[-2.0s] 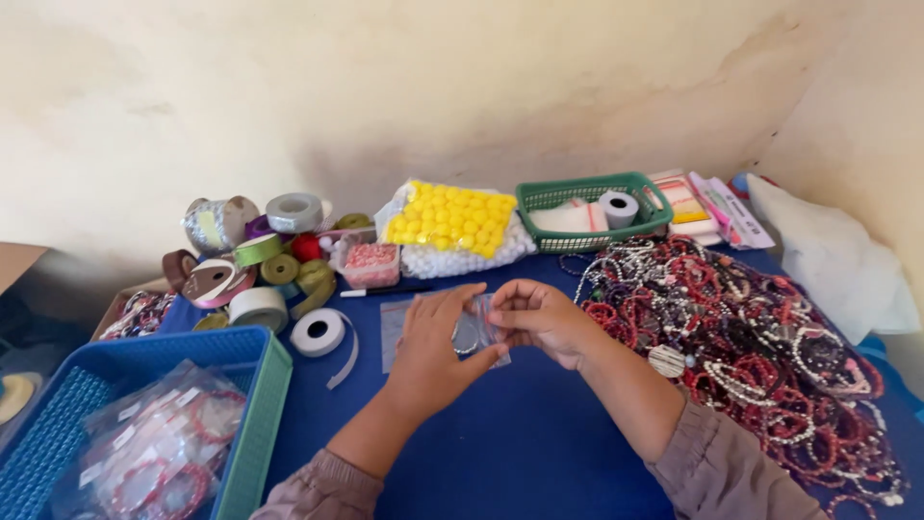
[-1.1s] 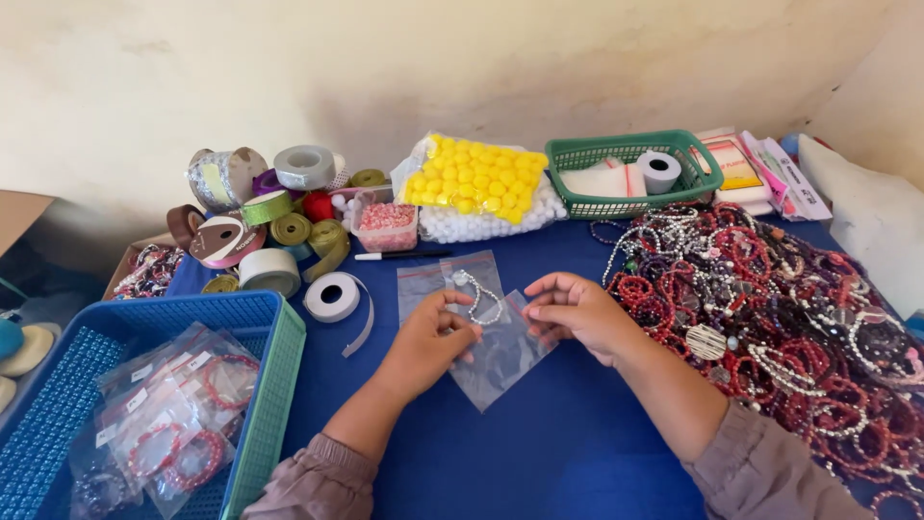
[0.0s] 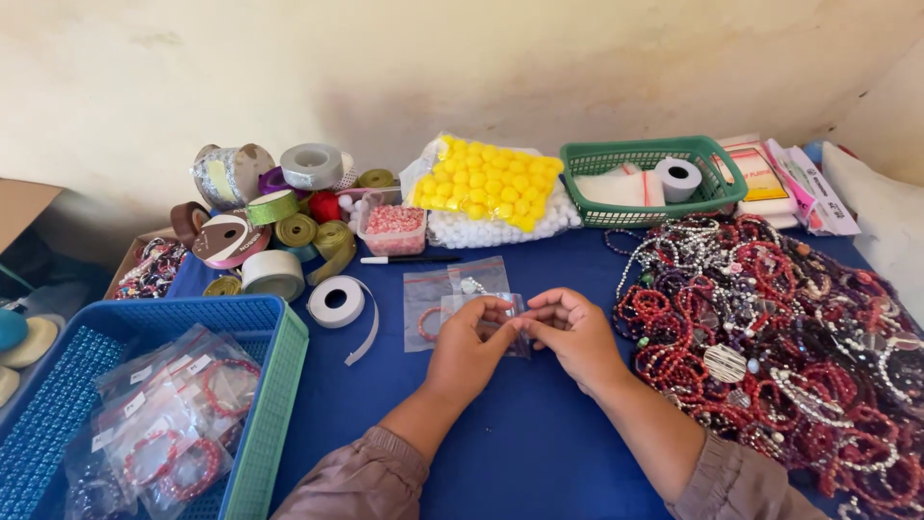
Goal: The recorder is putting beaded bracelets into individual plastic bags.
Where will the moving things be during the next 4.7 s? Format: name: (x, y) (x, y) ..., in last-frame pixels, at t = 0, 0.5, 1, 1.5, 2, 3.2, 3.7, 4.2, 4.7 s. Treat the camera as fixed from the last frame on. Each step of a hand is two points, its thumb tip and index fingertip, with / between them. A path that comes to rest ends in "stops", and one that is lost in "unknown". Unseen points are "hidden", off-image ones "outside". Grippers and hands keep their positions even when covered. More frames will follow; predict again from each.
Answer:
empty clear zip bag: (505, 322) (504, 326) (510, 331) (510, 333) (517, 343) (488, 347) (485, 340) (488, 321) (503, 314)
left hand: (518, 325)/(509, 307) (516, 315)/(509, 295) (514, 317)/(516, 300) (512, 323)/(510, 299) (516, 330)/(523, 313) (487, 300)/(486, 296) (479, 294)/(478, 289) (493, 307)/(491, 284) (506, 343)/(509, 293)
right hand: (525, 320)/(532, 306) (517, 330)/(524, 314) (520, 329)/(526, 314) (520, 329)/(525, 313) (526, 321)/(527, 305) (519, 329)/(512, 335) (520, 333)/(513, 343) (508, 345)/(507, 336) (512, 338)/(518, 333)

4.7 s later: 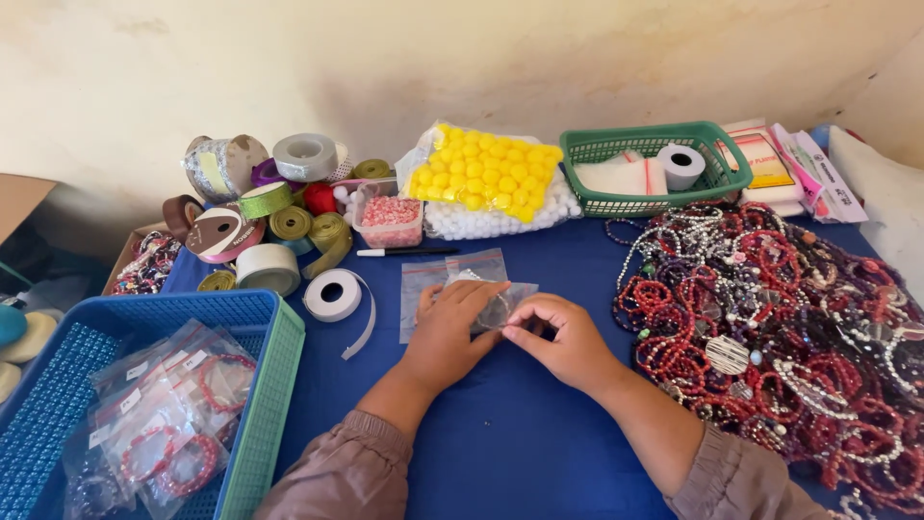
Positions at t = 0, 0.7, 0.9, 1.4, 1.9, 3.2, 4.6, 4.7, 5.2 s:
empty clear zip bag: (500, 308) (494, 315) (503, 322) (512, 333) (505, 327) (459, 321) (448, 330) stops
long red, black and silver beaded bracelet: hidden hidden hidden hidden hidden hidden (651, 249) (647, 252) (647, 228)
left hand: (502, 337)/(505, 287) (507, 337)/(501, 283) (510, 347)/(512, 283) (517, 364)/(522, 280) (511, 353)/(511, 269) (516, 354)/(518, 283) (659, 273)/(639, 231) (666, 272)/(650, 231) (626, 236)/(638, 238)
right hand: (509, 333)/(515, 328) (511, 330)/(504, 325) (524, 316)/(517, 314) (524, 320)/(522, 312) (521, 313)/(530, 294) (526, 313)/(529, 293) (670, 241)/(673, 233) (654, 242)/(656, 233) (671, 245)/(668, 219)

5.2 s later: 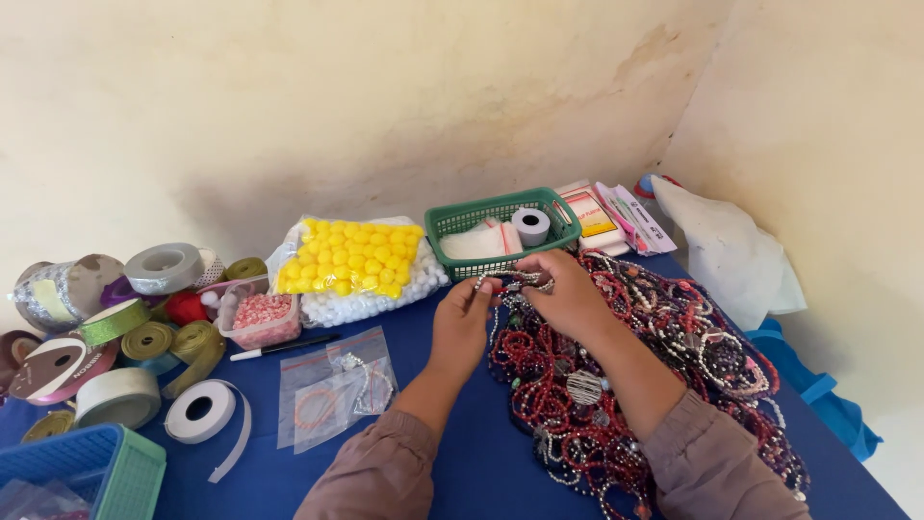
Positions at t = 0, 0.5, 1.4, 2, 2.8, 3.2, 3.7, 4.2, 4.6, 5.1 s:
long red, black and silver beaded bracelet: (505, 277) (502, 277) (522, 283) (520, 278) (502, 279) (499, 286) (491, 294) (481, 303) (453, 338) (391, 403)
left hand: (488, 287)/(500, 287) (479, 280)/(492, 283) (513, 292)/(517, 286) (509, 282)/(510, 277) (497, 299)/(488, 274) (516, 300)/(512, 297) (483, 280)/(494, 288) (472, 281)/(486, 291) (452, 308)/(465, 322) (381, 421)/(389, 394)
right hand: (527, 290)/(521, 268) (525, 301)/(526, 279) (544, 286)/(534, 274) (539, 287)/(533, 269) (533, 277)/(532, 272) (520, 285)/(515, 277) (531, 317)/(529, 303) (515, 300)/(520, 286) (477, 334)/(464, 318) (428, 373)/(426, 367)

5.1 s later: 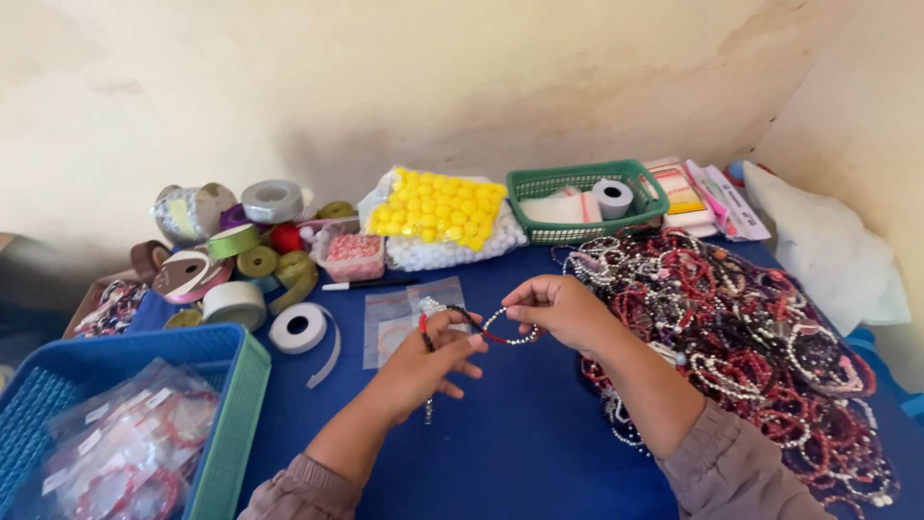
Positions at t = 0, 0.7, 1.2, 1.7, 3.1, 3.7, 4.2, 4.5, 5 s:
long red, black and silver beaded bracelet: (478, 332) (479, 372) (484, 374) (485, 378) (470, 350) (492, 329) (481, 317) (478, 325) (476, 341)
left hand: (474, 340)/(478, 323) (447, 342)/(456, 320) (438, 333)/(436, 329) (461, 339)/(460, 328) (449, 327)/(455, 318) (437, 321)/(443, 313) (426, 313)/(428, 307) (439, 311)/(443, 300) (472, 344)/(482, 324)
right hand: (510, 312)/(507, 308) (503, 328)/(504, 323) (517, 309)/(517, 316) (477, 340)/(476, 331) (474, 340)/(471, 318) (512, 300)/(511, 297) (532, 287)/(530, 279) (502, 320)/(500, 303) (480, 337)/(472, 327)

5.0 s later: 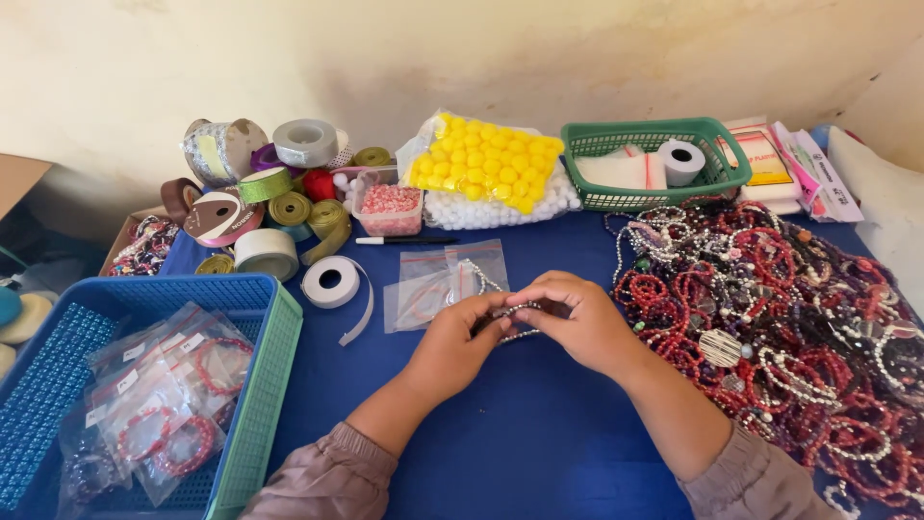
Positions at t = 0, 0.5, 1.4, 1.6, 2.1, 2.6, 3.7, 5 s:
long red, black and silver beaded bracelet: (515, 321) (507, 328) (507, 319) (503, 311) (506, 322) (512, 337) (517, 330) (513, 339)
left hand: (511, 324)/(523, 302) (493, 309)/(510, 282) (459, 282)/(474, 290) (455, 280)/(472, 279) (499, 311)/(514, 299) (510, 318)/(520, 329) (509, 324)/(514, 326) (496, 329)/(497, 331)
right hand: (521, 317)/(512, 305) (515, 334)/(501, 314) (552, 330)/(556, 301) (549, 324)/(554, 312) (526, 332)/(512, 323) (524, 312)/(505, 286) (536, 311)/(529, 292) (498, 385)/(508, 340)

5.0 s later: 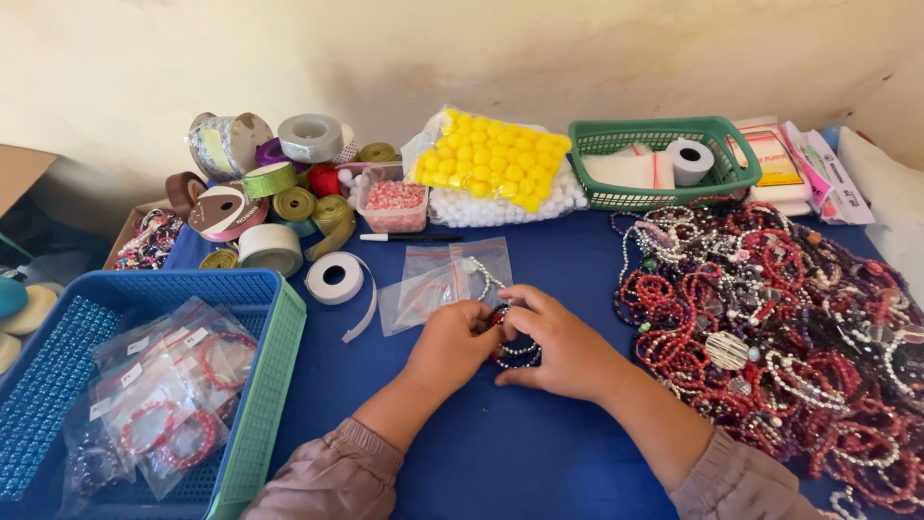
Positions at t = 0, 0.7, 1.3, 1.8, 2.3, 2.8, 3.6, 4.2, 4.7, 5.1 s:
empty clear zip bag: (419, 300) (419, 300) (419, 300) (419, 300) (435, 284) (455, 294) (487, 319) stops
long red, black and silver beaded bracelet: (517, 338) (518, 322) (511, 321) (516, 297) (513, 299) (513, 293) (510, 320) (511, 319) (498, 322) (499, 326)
left hand: (500, 328)/(501, 329) (496, 317)/(497, 317) (492, 319)/(494, 317) (482, 302)/(479, 308) (468, 321)/(430, 247) (485, 338)/(465, 271) (511, 360)/(495, 289) stops
right hand: (502, 384)/(512, 339) (518, 348)/(518, 332) (524, 340)/(513, 323) (538, 311)/(530, 294) (532, 314)/(526, 297) (533, 309)/(528, 291) (523, 334)/(513, 318) (529, 339)/(530, 296) (522, 326)/(527, 308) (525, 328)/(515, 306)

